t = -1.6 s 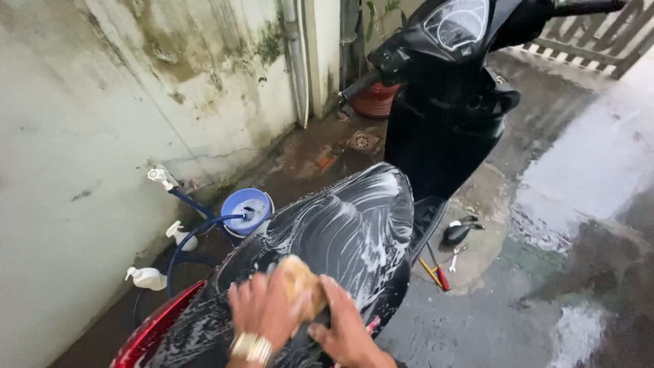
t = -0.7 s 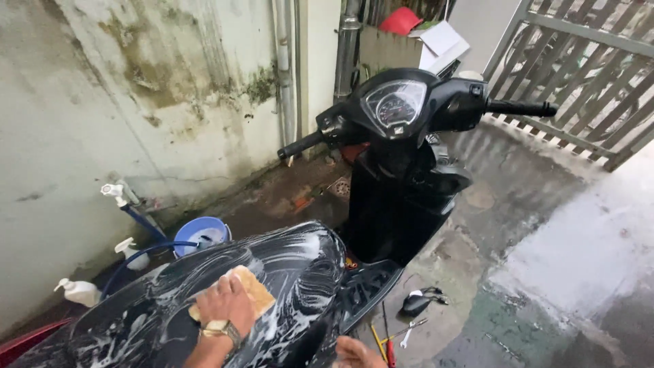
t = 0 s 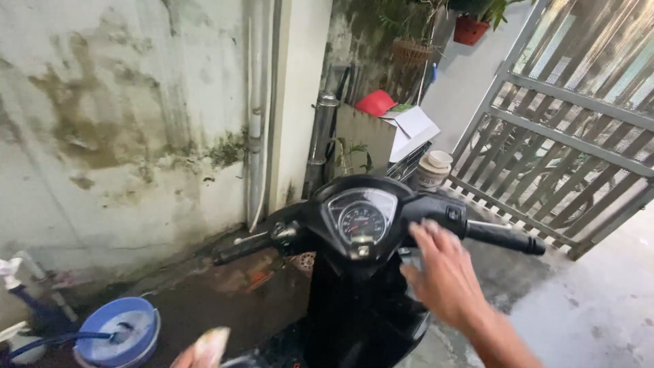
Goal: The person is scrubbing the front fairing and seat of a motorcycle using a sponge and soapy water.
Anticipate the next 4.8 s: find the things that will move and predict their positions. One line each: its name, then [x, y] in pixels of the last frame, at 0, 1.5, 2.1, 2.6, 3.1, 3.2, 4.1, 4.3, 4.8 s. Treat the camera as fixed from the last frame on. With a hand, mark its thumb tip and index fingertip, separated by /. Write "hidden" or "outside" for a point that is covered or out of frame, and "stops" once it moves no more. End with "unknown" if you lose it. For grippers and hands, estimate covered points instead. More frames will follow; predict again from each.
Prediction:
yellow soapy sponge: hidden [382, 185] [383, 183] [369, 198] [371, 206] [370, 205] [314, 202] [305, 207] [273, 212]
right hand: [402, 276]/[410, 233] [409, 246]/[407, 176] [411, 245]/[414, 190] [407, 249]/[409, 182] stops

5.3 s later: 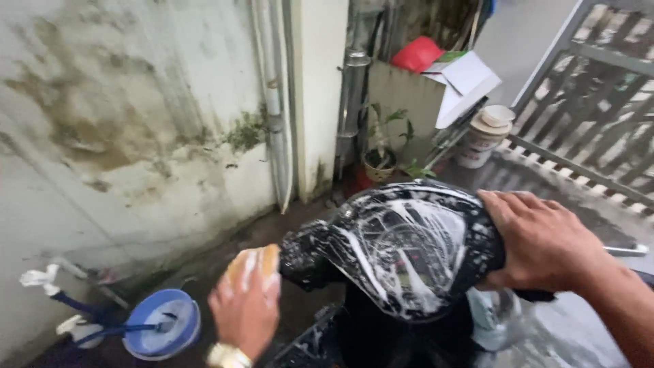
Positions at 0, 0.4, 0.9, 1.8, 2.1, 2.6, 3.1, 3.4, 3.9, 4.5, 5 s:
yellow soapy sponge: [251, 271] [291, 272] [353, 201] [349, 220] [420, 224] [351, 262] [375, 217] [444, 209] [452, 216] [503, 218] [610, 267]
left hand: [277, 276]/[264, 256] [290, 269]/[281, 250] [386, 172]/[397, 170] [394, 217]/[386, 188] [462, 249]/[456, 207] [385, 267]/[351, 248] [409, 222]/[400, 189] [484, 229]/[486, 191] [460, 232]/[442, 188] [503, 240]/[460, 171] [569, 295]/[538, 208]
right hand: [482, 291]/[482, 193] [479, 290]/[480, 193] [478, 291]/[480, 191] [479, 293]/[482, 192] [481, 294]/[482, 193] [481, 294]/[482, 189] [483, 292]/[485, 193] [481, 294]/[486, 179] [486, 294]/[477, 176] [472, 277]/[475, 196] [598, 287]/[615, 253]

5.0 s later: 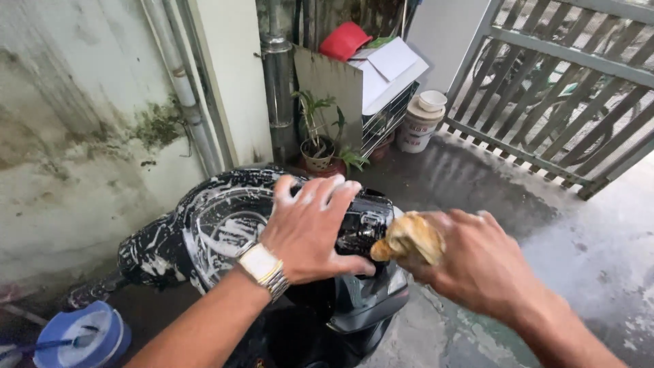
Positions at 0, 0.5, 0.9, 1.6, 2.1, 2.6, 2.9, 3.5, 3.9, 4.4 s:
yellow soapy sponge: [413, 240] [408, 238] [416, 243] [413, 205] [364, 173] [367, 173] [421, 200] [349, 227] [310, 213] [228, 215]
left hand: [376, 271]/[357, 188] [388, 279]/[374, 190] [380, 273]/[371, 189] [383, 274]/[367, 182] [369, 258]/[318, 162] [361, 254]/[319, 165] [341, 225]/[331, 181] [293, 198]/[289, 174] [241, 244]/[240, 204] [184, 242]/[177, 195]
right hand: [397, 261]/[423, 226] [416, 264]/[429, 236] [447, 253]/[442, 235] [393, 231]/[404, 196] [349, 175]/[360, 199] [364, 187]/[373, 197] [416, 201]/[438, 227] [350, 268]/[344, 198] [290, 244]/[302, 184] [205, 275]/[204, 199]

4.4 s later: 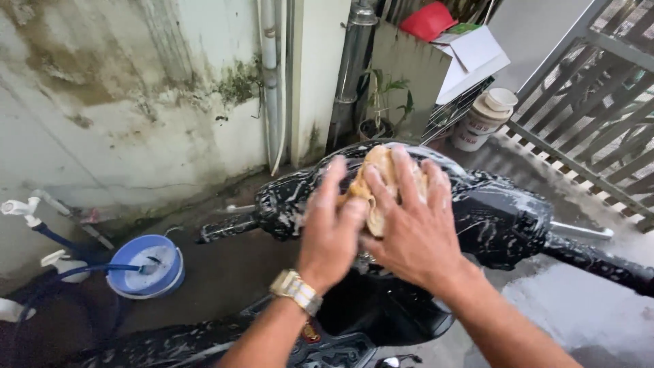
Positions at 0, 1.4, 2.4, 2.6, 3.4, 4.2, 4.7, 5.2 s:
yellow soapy sponge: [384, 188] [366, 154] [318, 148] [308, 178] [224, 221] [297, 254] [342, 281] [344, 286]
left hand: [357, 207]/[341, 162] [392, 135]/[376, 136] [340, 131]/[341, 145] [327, 186]/[312, 170] [236, 208]/[214, 219] [279, 256]/[357, 294] [321, 252]/[344, 247] [327, 257]/[346, 261]
right hand: [351, 239]/[365, 170] [438, 265]/[433, 150] [437, 264]/[444, 157] [429, 259]/[445, 154] [432, 261]/[452, 148] stops

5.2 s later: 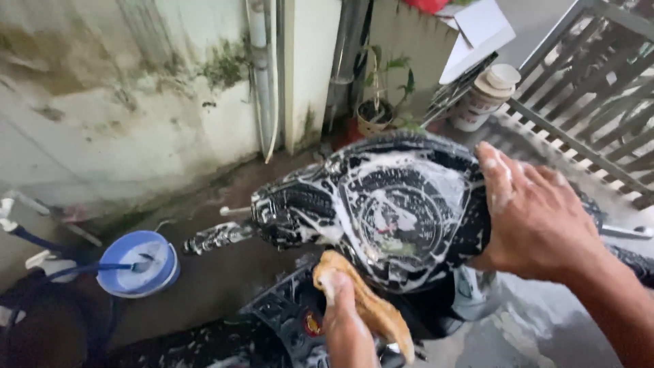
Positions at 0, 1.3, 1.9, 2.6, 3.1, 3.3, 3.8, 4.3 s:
yellow soapy sponge: [364, 302] [361, 302] [416, 253] [345, 225] [316, 194] [345, 169] [312, 180] [363, 149]
left hand: [344, 270]/[363, 272] [349, 257]/[365, 264] [438, 266]/[440, 225] [359, 246]/[360, 210] [334, 206]/[316, 175] [368, 187]/[360, 150] [318, 185]/[306, 184] [381, 141]/[374, 149]
right hand: [462, 275]/[487, 149] [468, 267]/[497, 136] [461, 274]/[486, 148] stops

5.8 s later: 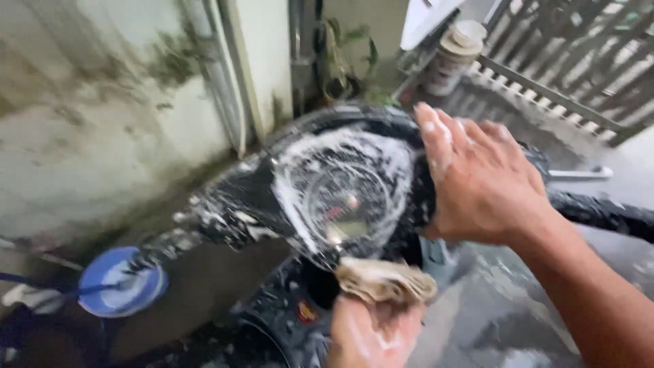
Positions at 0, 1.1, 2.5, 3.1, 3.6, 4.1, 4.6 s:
yellow soapy sponge: [384, 281] [480, 276] [471, 262] [474, 265] [474, 285] [479, 244] [470, 248]
left hand: [374, 268]/[384, 266] [476, 263]/[480, 251] [464, 240]/[446, 245] [460, 241]/[435, 252] [458, 234]/[438, 242] [467, 233]/[439, 238] [474, 233]/[445, 235]
right hand: [416, 238]/[422, 102] [475, 261]/[475, 231] [471, 240]/[474, 240] [486, 259]/[486, 244] [477, 261]/[475, 242] [473, 238]/[474, 239] [466, 232]/[464, 236]

